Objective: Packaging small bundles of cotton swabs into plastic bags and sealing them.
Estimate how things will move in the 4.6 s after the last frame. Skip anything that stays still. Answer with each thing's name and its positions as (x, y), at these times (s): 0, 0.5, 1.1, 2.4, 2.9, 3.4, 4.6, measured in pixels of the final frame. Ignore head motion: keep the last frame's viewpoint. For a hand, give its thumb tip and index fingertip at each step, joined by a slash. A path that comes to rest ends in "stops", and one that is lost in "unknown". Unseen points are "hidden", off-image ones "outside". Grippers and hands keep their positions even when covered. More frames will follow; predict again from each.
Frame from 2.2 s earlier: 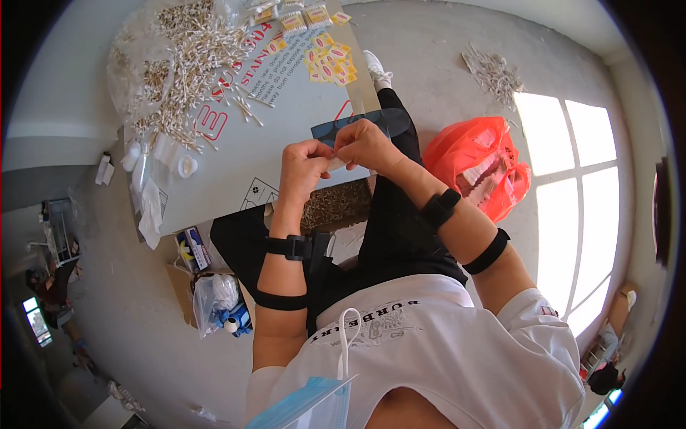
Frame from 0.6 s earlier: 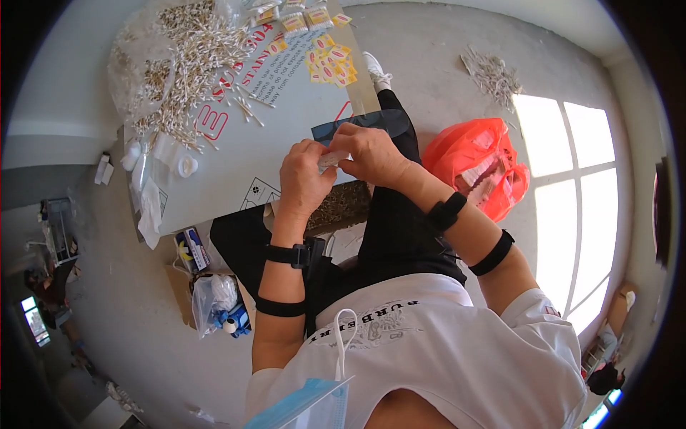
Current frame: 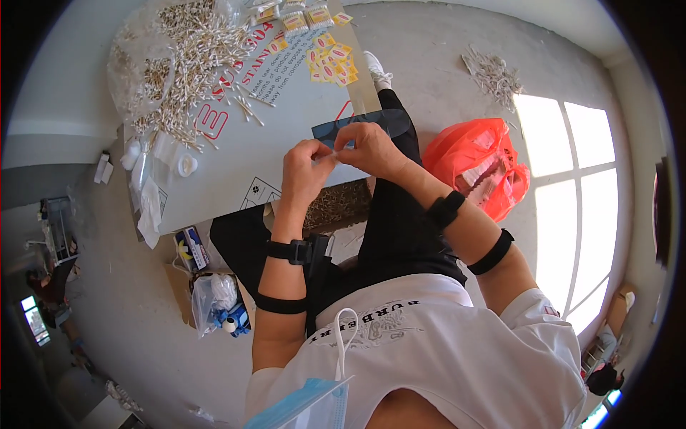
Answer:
clear plastic bag with yellow label: (334, 158) (331, 160) (336, 162) (340, 173) (344, 175) (342, 182) (339, 191)
small bundle of cotton swabs: (332, 161) (331, 161) (336, 163) (340, 173) (344, 175) (342, 182) (339, 191)
left hand: (335, 159)/(327, 156) (329, 162)/(325, 155) (334, 168)/(330, 157) (332, 177)/(324, 180) (335, 175)/(325, 175) (345, 190)/(338, 169) (355, 196)/(337, 175)
right hand: (339, 158)/(341, 150) (350, 156)/(342, 147) (347, 165)/(344, 155) (357, 177)/(360, 172) (350, 186)/(347, 164) (360, 187)/(350, 167) (361, 199)/(360, 173)

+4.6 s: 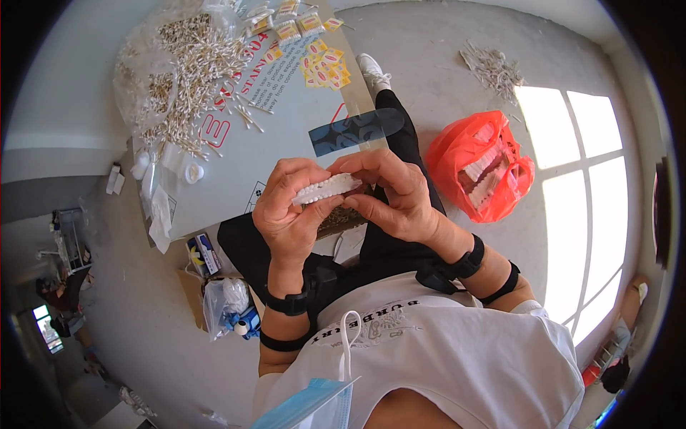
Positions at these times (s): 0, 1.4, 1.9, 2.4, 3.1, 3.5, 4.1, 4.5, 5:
clear plastic bag with yellow label: (327, 189) (330, 203) (333, 195) (331, 198) (336, 185) (344, 168) (337, 185) stops
small bundle of cotton swabs: (327, 189) (330, 200) (333, 194) (331, 197) (332, 178) (344, 165) (337, 185) stops
left hand: (343, 194)/(324, 174) (357, 216)/(338, 183) (346, 211)/(326, 179) (354, 205)/(340, 179) (347, 200)/(347, 187) (360, 222)/(329, 183) (365, 195)/(349, 166) (360, 197)/(347, 175) (349, 200)/(331, 178)
right hand: (349, 196)/(346, 171) (348, 197)/(333, 178) (353, 195)/(333, 176) (350, 197)/(335, 175) (356, 162)/(347, 148) (357, 173)/(341, 158) (349, 196)/(336, 170) (348, 195)/(331, 171) (345, 193)/(336, 174)

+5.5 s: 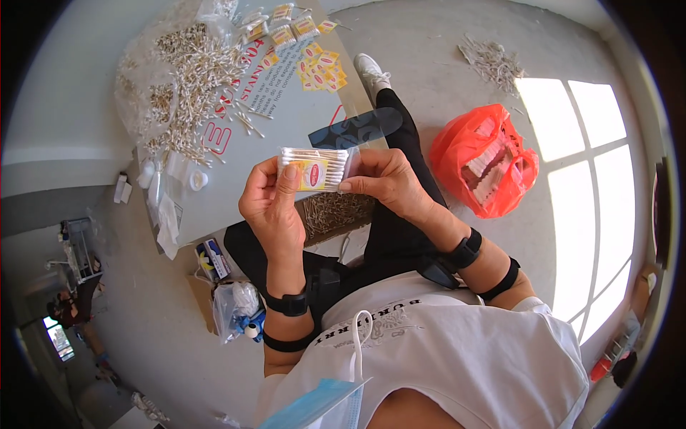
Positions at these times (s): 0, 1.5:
clear plastic bag with yellow label: (316, 171) (327, 156)
small bundle of cotton swabs: (314, 171) (326, 156)
left hand: (296, 167)/(290, 159) (330, 182)/(311, 149)
right hand: (339, 187)/(337, 176) (397, 251)/(300, 200)

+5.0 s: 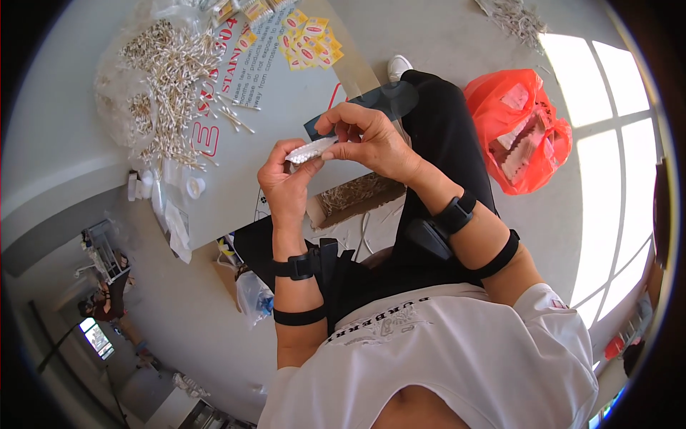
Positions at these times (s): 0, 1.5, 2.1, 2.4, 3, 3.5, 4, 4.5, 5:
clear plastic bag with yellow label: (312, 150) (322, 139) (318, 141) (316, 139) (327, 144) (320, 151) (326, 148) (329, 137) (329, 132)
small bundle of cotton swabs: (312, 150) (322, 139) (319, 141) (316, 139) (327, 144) (320, 151) (328, 148) (329, 137) (330, 132)
left hand: (322, 158)/(309, 149) (305, 149)/(303, 150) (290, 148)/(291, 154) (307, 145)/(305, 153) (331, 141)/(329, 154) (307, 139)/(308, 145) (299, 144)/(300, 147) (320, 145)/(316, 132) (319, 153)/(310, 150)
right hand: (327, 151)/(325, 140) (328, 149)/(323, 126) (332, 134)/(333, 126) (316, 141)/(327, 140) (326, 131)/(337, 135) unknown

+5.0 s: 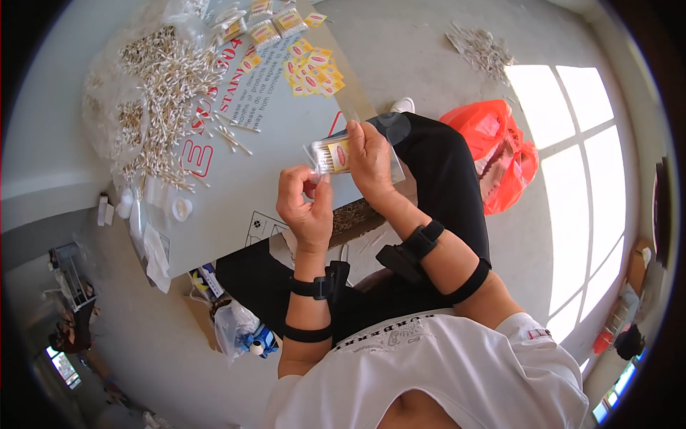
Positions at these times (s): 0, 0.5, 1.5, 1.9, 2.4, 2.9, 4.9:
clear plastic bag with yellow label: (332, 156) (325, 155) (319, 156) (309, 160) (312, 149) (320, 145) (317, 140)
small bundle of cotton swabs: (333, 156) (325, 155) (318, 156) (308, 160) (306, 151) (313, 150) (255, 163)
left hand: (322, 175)/(315, 171) (304, 163)/(304, 153) (292, 163)/(294, 160) (287, 164)/(290, 164) (285, 171)/(272, 156) (286, 146)/(273, 117) (280, 177)/(277, 152)
right hand: (350, 121)/(352, 143) (335, 121)/(346, 138) (327, 134)/(337, 150) (324, 135)/(337, 139) (327, 126)/(342, 131) (331, 125)/(343, 131) (322, 111)/(333, 112)

